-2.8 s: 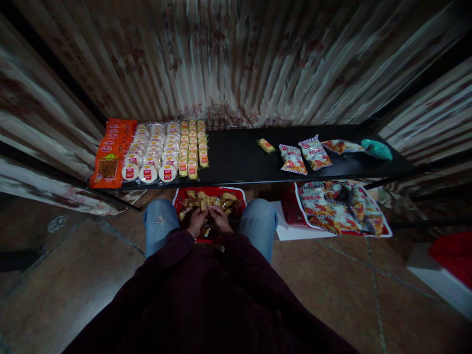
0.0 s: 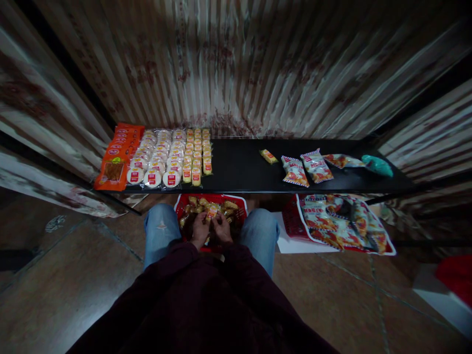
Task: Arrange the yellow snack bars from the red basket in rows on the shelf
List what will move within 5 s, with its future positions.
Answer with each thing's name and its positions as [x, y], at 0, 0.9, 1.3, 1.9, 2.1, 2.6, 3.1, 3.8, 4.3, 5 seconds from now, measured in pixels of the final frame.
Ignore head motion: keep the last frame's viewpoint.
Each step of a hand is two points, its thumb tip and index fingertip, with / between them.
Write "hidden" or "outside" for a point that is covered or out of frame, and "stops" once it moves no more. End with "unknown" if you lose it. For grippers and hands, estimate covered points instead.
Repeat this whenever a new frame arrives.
yellow snack bar with red label: [212, 211] [215, 187] [212, 176] [208, 172] [208, 172] [207, 173] [208, 173] [207, 172] [207, 170] [207, 175]
left hand: [209, 221]/[208, 215] [207, 198]/[210, 192] [208, 191]/[210, 181] [208, 194]/[212, 181] [207, 194]/[211, 181] [206, 193]/[210, 180] [207, 192]/[212, 178] [206, 192]/[211, 176] [206, 181]/[208, 166] [204, 171]/[202, 157]
right hand: [212, 217]/[213, 212] [215, 195]/[217, 186] [213, 183]/[214, 175] [212, 179]/[211, 173] [212, 178]/[211, 173] [212, 179]/[212, 172] [212, 180]/[211, 172] [211, 177]/[211, 170] [218, 161]/[218, 158] [219, 152]/[218, 150]

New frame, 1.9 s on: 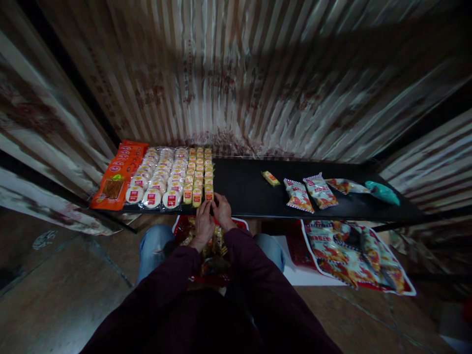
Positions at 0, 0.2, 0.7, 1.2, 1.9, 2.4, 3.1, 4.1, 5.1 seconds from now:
left hand: [209, 217]/[213, 203] [207, 217]/[212, 203] [206, 216]/[211, 202] [207, 215]/[213, 200] [207, 215]/[212, 198] [207, 203]/[209, 188] [205, 193]/[203, 178] [208, 245]/[215, 233] [203, 258]/[203, 243]
right hand: [213, 201]/[212, 194] [213, 200]/[212, 194] [212, 200]/[213, 193] [213, 201]/[212, 193] [212, 198]/[212, 191] [220, 183]/[219, 178] [220, 174]/[220, 170] [214, 230]/[208, 226] [203, 256]/[202, 243]

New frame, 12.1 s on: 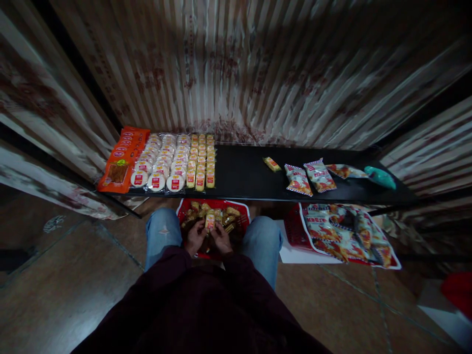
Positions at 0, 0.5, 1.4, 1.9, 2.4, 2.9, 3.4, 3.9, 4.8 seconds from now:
yellow snack bar with red label: [209, 223] [210, 213] [211, 184] stops
left hand: [205, 229]/[205, 222] [207, 220]/[207, 216] [206, 203]/[209, 190] [207, 202]/[211, 189] [210, 201]/[213, 188] [210, 200]/[212, 188] [209, 200]/[211, 187] [207, 202]/[211, 188] [205, 210]/[210, 203]
right hand: [210, 228]/[210, 224] [213, 219]/[213, 211] [213, 191]/[213, 184] [214, 191]/[215, 182] [214, 191]/[214, 180] [214, 190]/[216, 179] [213, 192]/[215, 180] [214, 193]/[215, 181] [216, 207]/[215, 196]

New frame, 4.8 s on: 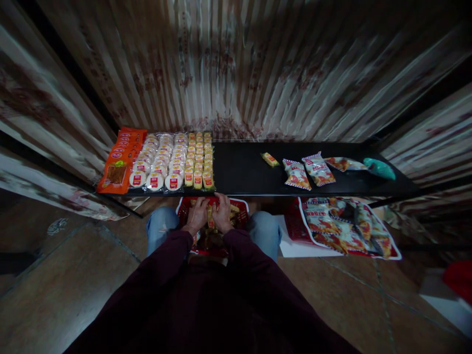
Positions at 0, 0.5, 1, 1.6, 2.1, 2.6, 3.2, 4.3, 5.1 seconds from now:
yellow snack bar with red label: hidden hidden hidden [212, 214] [214, 220] [211, 219] [209, 220] [207, 222] [213, 218]
right hand: [216, 204]/[214, 193] [214, 227]/[211, 216] [213, 223]/[212, 215] [214, 218]/[214, 214] [218, 217]/[215, 216] [214, 219]/[213, 217] [214, 220]/[212, 217] stops

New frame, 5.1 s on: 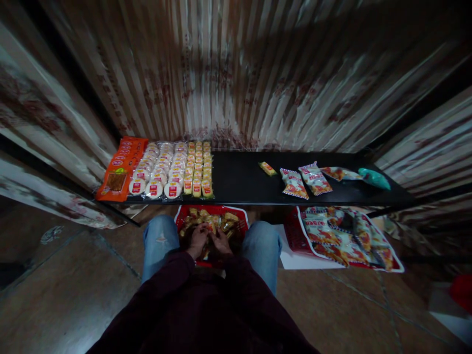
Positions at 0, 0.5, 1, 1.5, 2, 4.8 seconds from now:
yellow snack bar with red label: [211, 227] [214, 223] [221, 206] [226, 182] [225, 169] [220, 144]
left hand: [208, 231]/[208, 226] [209, 228]/[211, 221] [215, 214]/[217, 205] [221, 194]/[224, 187] [223, 176]/[225, 173] [228, 150]/[230, 149]
right hand: [209, 230]/[208, 226] [213, 228]/[213, 223] [222, 213]/[221, 208] [228, 189]/[229, 183] [226, 177]/[228, 171] [225, 151]/[223, 151]

